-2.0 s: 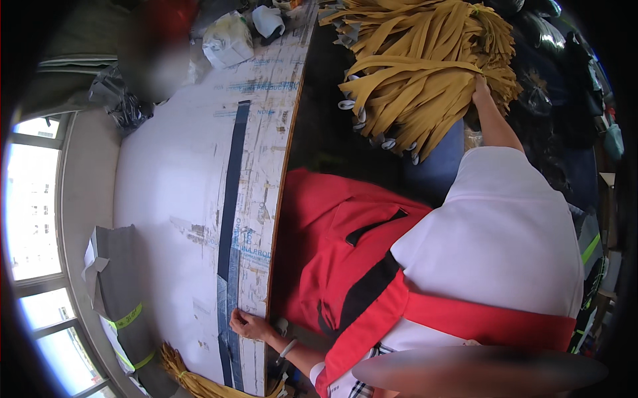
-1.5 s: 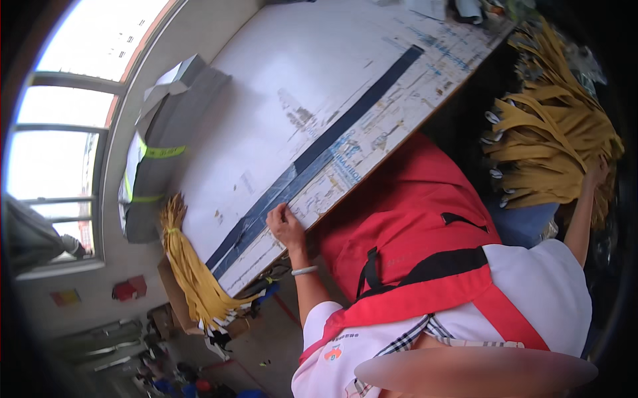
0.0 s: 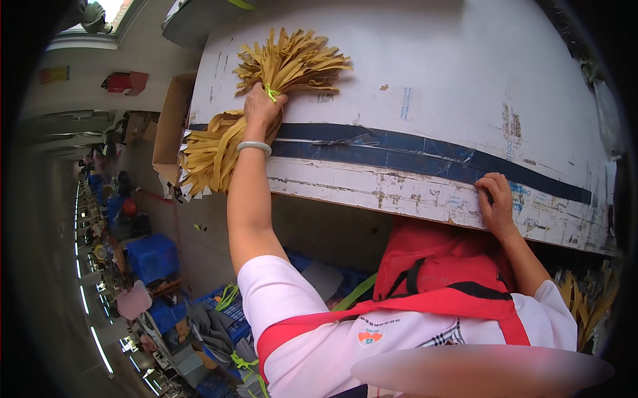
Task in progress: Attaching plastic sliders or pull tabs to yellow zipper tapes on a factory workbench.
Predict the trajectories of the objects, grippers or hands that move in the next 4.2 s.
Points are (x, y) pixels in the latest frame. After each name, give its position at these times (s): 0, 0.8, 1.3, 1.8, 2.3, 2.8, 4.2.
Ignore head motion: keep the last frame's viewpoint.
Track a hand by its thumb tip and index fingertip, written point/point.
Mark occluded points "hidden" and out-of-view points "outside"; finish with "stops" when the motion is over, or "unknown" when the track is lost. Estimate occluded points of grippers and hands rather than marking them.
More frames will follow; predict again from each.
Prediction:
bundle of yellow zipper tapes with green tie: (249, 114) outside outside (566, 259) (506, 197) (504, 160) (534, 168)

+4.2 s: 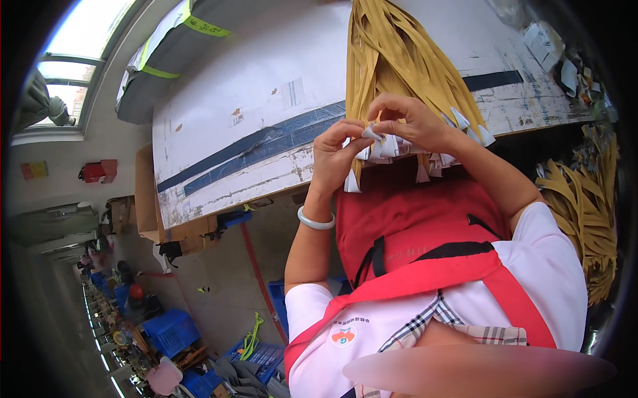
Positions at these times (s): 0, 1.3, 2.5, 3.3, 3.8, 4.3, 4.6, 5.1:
yellow zipper tape with grey tab: (367, 99) (367, 103) (306, 45) stops
yellow zipper tape with grey tab: hidden hidden (404, 85) (394, 94) (394, 86) (389, 96) (353, 77) (325, 48)
left hand: (370, 142)/(366, 136) (368, 137)/(366, 135) (412, 125)/(412, 114) (404, 142)/(399, 133) (394, 128)/(389, 122) (381, 130)/(381, 128) (308, 109)/(304, 110) (415, 138)/(419, 118)
right hand: (375, 130)/(374, 126) (380, 119)/(381, 120) (437, 115)/(440, 108) (407, 134)/(409, 126) (398, 124)/(403, 119) (400, 116)/(403, 116) (415, 102)/(419, 106) (436, 138)/(440, 131)

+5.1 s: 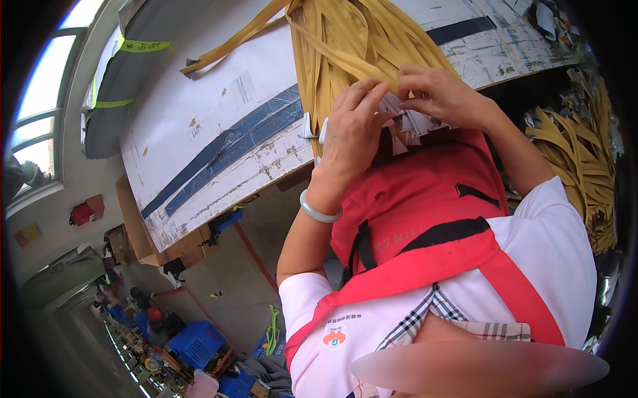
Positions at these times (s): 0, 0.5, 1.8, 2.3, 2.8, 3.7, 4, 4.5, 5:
yellow zipper tape with grey tab: (349, 65) (348, 70) (340, 75) (227, 46) (233, 53) stops
yellow zipper tape with grey tab: hidden hidden hidden hidden (369, 71) (354, 46) (364, 43) (362, 44) (363, 53)
left hand: (381, 113)/(382, 90) (369, 113)/(366, 103) (342, 111)/(346, 110) (275, 124)/(273, 119) (366, 119)/(373, 105) (356, 89)/(353, 81) (368, 81)/(365, 76) (364, 77)/(363, 66) (382, 88)/(375, 82)
right hand: (407, 108)/(409, 99) (380, 112)/(375, 101) (366, 95)/(367, 97) (406, 102)/(412, 96) (385, 114)/(384, 110) (376, 91)/(371, 86) (389, 89)/(395, 82) (388, 74)/(389, 71) (388, 78)/(391, 84)

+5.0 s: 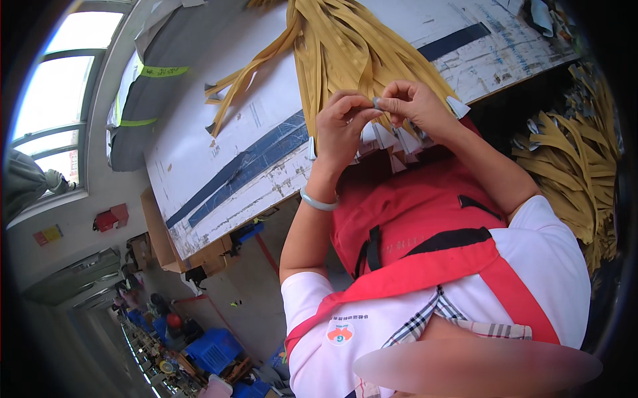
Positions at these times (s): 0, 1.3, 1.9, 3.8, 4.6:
yellow zipper tape with grey tab: (354, 80) (248, 73) hidden hidden hidden
yellow zipper tape with grey tab: hidden (376, 75) (356, 71) (264, 57) hidden
left hand: (374, 110)/(367, 105) (403, 121)/(402, 108) (373, 113)/(371, 106) (287, 111)/(285, 104) (383, 137)/(378, 132)
right hand: (379, 101)/(383, 106) (413, 115)/(415, 109) (379, 114)/(374, 100) (415, 135)/(418, 127) (394, 141)/(389, 130)

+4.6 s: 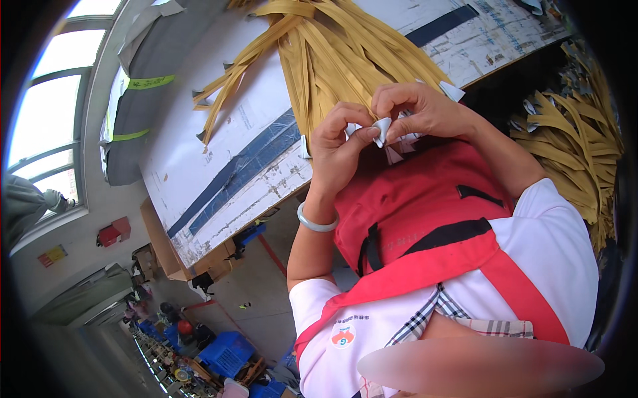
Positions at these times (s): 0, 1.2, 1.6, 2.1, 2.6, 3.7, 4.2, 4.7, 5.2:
yellow zipper tape with grey tab: (359, 95) (295, 98) (236, 92) hidden hidden hidden hidden hidden hidden
yellow zipper tape with grey tab: hidden hidden (357, 102) (352, 97) (345, 96) (341, 96) (238, 100) (227, 105) hidden
left hand: (375, 130)/(369, 125) (277, 130)/(273, 131) (342, 142)/(344, 126) (368, 136)/(363, 133) (357, 133)/(353, 119) (356, 129)/(353, 121) (222, 140)/(219, 141) (341, 147)/(330, 142) (341, 150)/(338, 145)
right hand: (386, 133)/(381, 123) (392, 82)/(398, 93) (391, 121)/(398, 118) (381, 128)/(377, 123) (368, 130)/(366, 122) (368, 115)/(367, 116) (376, 80)/(382, 88) (359, 124)/(363, 118) (350, 145)/(338, 138)

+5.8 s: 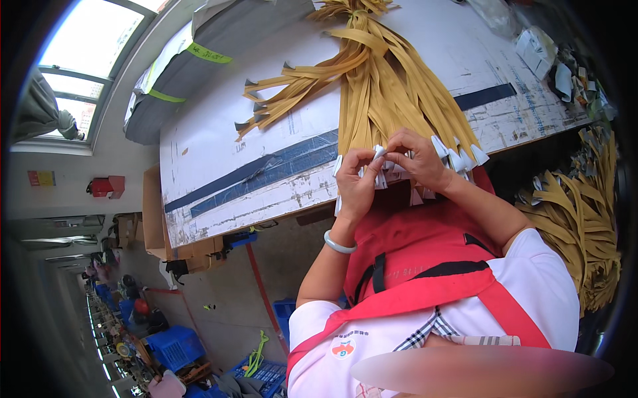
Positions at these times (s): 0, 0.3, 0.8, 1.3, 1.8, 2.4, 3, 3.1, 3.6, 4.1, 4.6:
yellow zipper tape with grey tab: (374, 121) (374, 122) (376, 123) (376, 120) (377, 122) (378, 124) (334, 117) (331, 109) (341, 122) stops
left hand: (379, 160)/(375, 156) (380, 161)/(376, 156) (386, 160)/(383, 143) (383, 159)/(380, 153) (379, 155)/(376, 147) (376, 152)/(376, 141) (309, 138)/(304, 136) (280, 141)/(268, 134) (388, 163)/(392, 153) (388, 164)/(388, 157) (379, 174)/(384, 169)
right hand: (387, 158)/(390, 150) (388, 157)/(388, 152) (390, 150)/(392, 147) (389, 153)/(386, 149) (387, 155)/(392, 151) (391, 140)/(388, 138) (403, 124)/(407, 134) (409, 129)/(414, 135) (399, 159)/(404, 156) (390, 146)/(391, 145) (390, 147)/(394, 149)

